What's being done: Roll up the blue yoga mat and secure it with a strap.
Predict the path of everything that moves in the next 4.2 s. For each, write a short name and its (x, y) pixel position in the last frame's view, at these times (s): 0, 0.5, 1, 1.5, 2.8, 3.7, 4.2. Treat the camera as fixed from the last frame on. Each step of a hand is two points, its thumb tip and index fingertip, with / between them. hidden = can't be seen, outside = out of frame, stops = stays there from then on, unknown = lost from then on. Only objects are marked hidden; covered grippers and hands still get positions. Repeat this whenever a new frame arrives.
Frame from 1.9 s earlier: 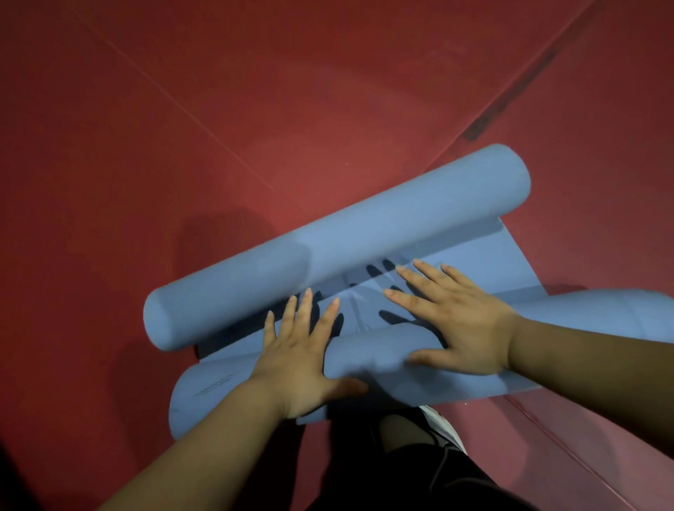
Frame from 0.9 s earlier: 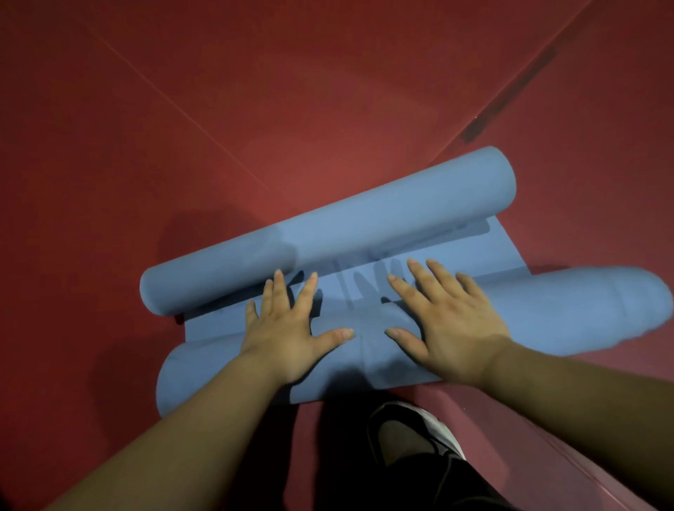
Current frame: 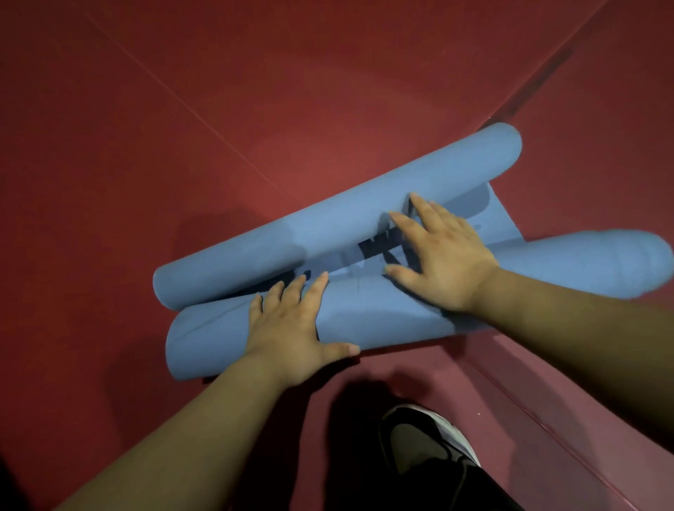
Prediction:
blue yoga mat: (369, 279) (372, 276) (378, 350) (380, 346) (370, 312) (375, 298) (367, 291)
left hand: (359, 342)/(324, 268) (350, 340)/(328, 260) (372, 407)/(351, 345) (370, 388)/(329, 301) (346, 366)/(313, 301) (336, 354)/(309, 286) (330, 349)/(305, 262)
right hand: (387, 268)/(393, 215) (399, 336)/(370, 261) (423, 395)/(383, 323) (406, 341)/(388, 280) (378, 289)/(381, 236) (389, 328)/(360, 251) (399, 333)/(357, 259)

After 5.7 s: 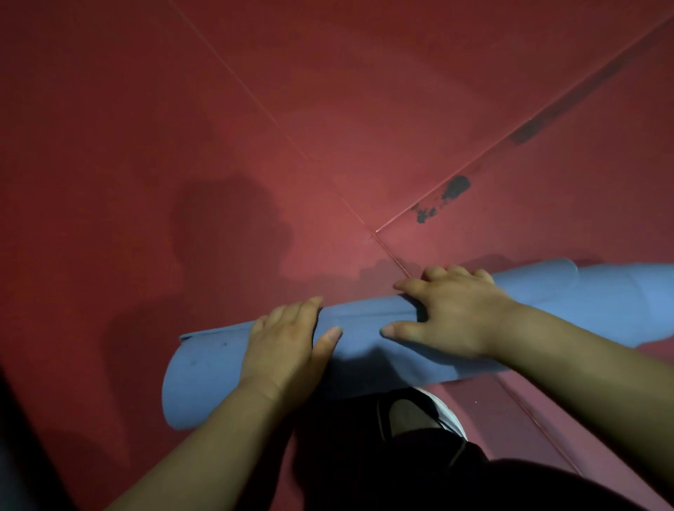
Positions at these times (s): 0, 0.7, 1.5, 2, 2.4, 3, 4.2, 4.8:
blue yoga mat: (395, 348) (290, 380) hidden hidden hidden hidden hidden hidden
left hand: (335, 328)/(319, 297) (182, 355)/(126, 365) unknown
right hand: (385, 327)/(393, 289) (175, 333)/(198, 297) unknown

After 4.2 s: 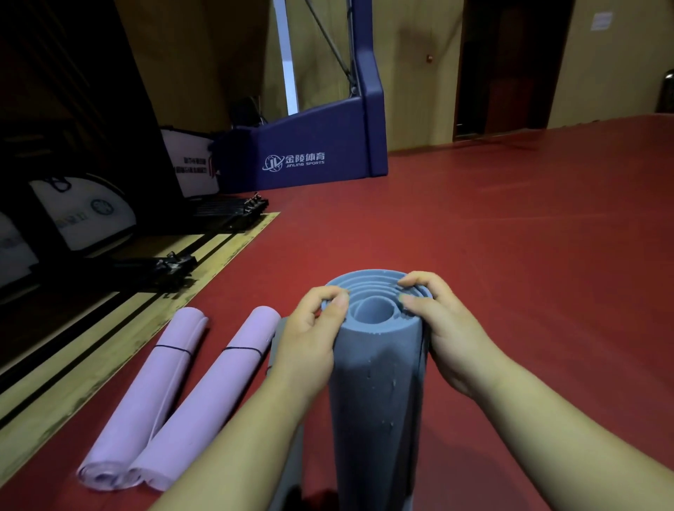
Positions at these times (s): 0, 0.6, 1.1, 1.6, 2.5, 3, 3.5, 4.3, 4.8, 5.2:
blue yoga mat: (376, 406) (366, 419) (377, 439) (314, 438) outside outside (355, 413) (408, 379) (404, 375) (409, 377)
black elastic strap: hidden hidden hidden hidden outside outside (241, 301) (402, 250) (403, 263) (397, 265)
left hand: (345, 292)/(354, 296) (326, 309)/(338, 292) (310, 314)/(331, 306) (179, 329)/(186, 323) outside outside (274, 276)/(269, 282) (368, 269)/(366, 275) (367, 268)/(359, 276) (367, 332)/(378, 276)
right hand: (400, 298)/(396, 284) (382, 311)/(377, 294) (340, 384)/(340, 345) (253, 363)/(271, 342) outside outside (334, 359)/(339, 331) (420, 305)/(403, 266) (405, 296)/(408, 270) (421, 287)/(414, 275)

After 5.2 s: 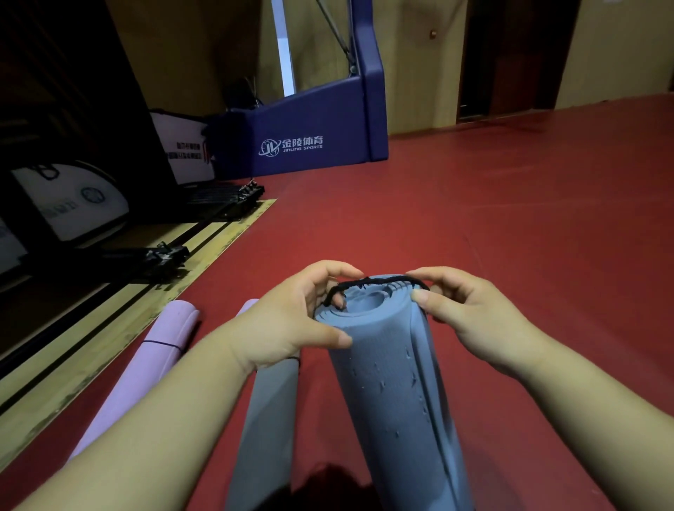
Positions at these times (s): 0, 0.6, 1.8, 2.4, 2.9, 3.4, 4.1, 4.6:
blue yoga mat: (398, 400) (407, 395) (397, 397) (402, 429) (420, 430) (427, 442) (383, 397) (322, 303)
black elastic strap: (374, 281) (377, 288) (382, 350) (403, 425) (435, 482) (435, 482) (390, 437) (333, 324)
left hand: (349, 347)/(363, 279) (365, 313)/(334, 269) (365, 394)/(341, 311) (377, 474)/(343, 365) (400, 395)/(374, 354) (399, 327)/(364, 265) (342, 273)/(348, 257) (283, 234)/(288, 235)
right hand: (414, 293)/(406, 277) (409, 313)/(415, 268) (420, 395)/(429, 344) (441, 456)/(430, 353) (445, 425)/(444, 365) (430, 356)/(445, 263) (401, 276)/(393, 261) (319, 229)/(321, 223)

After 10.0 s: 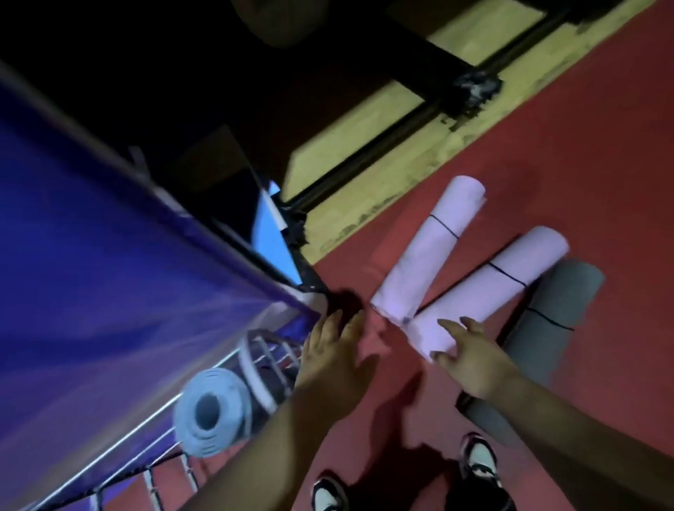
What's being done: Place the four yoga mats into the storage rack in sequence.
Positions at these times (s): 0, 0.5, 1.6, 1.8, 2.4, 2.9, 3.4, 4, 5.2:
gray yoga mat: (537, 342) (537, 342) outside hidden hidden hidden hidden (19, 491) (80, 509)
left hand: (376, 356)/(359, 311) (501, 386)/(480, 364) unknown
right hand: (436, 356)/(443, 322) (530, 407)/(557, 404) unknown

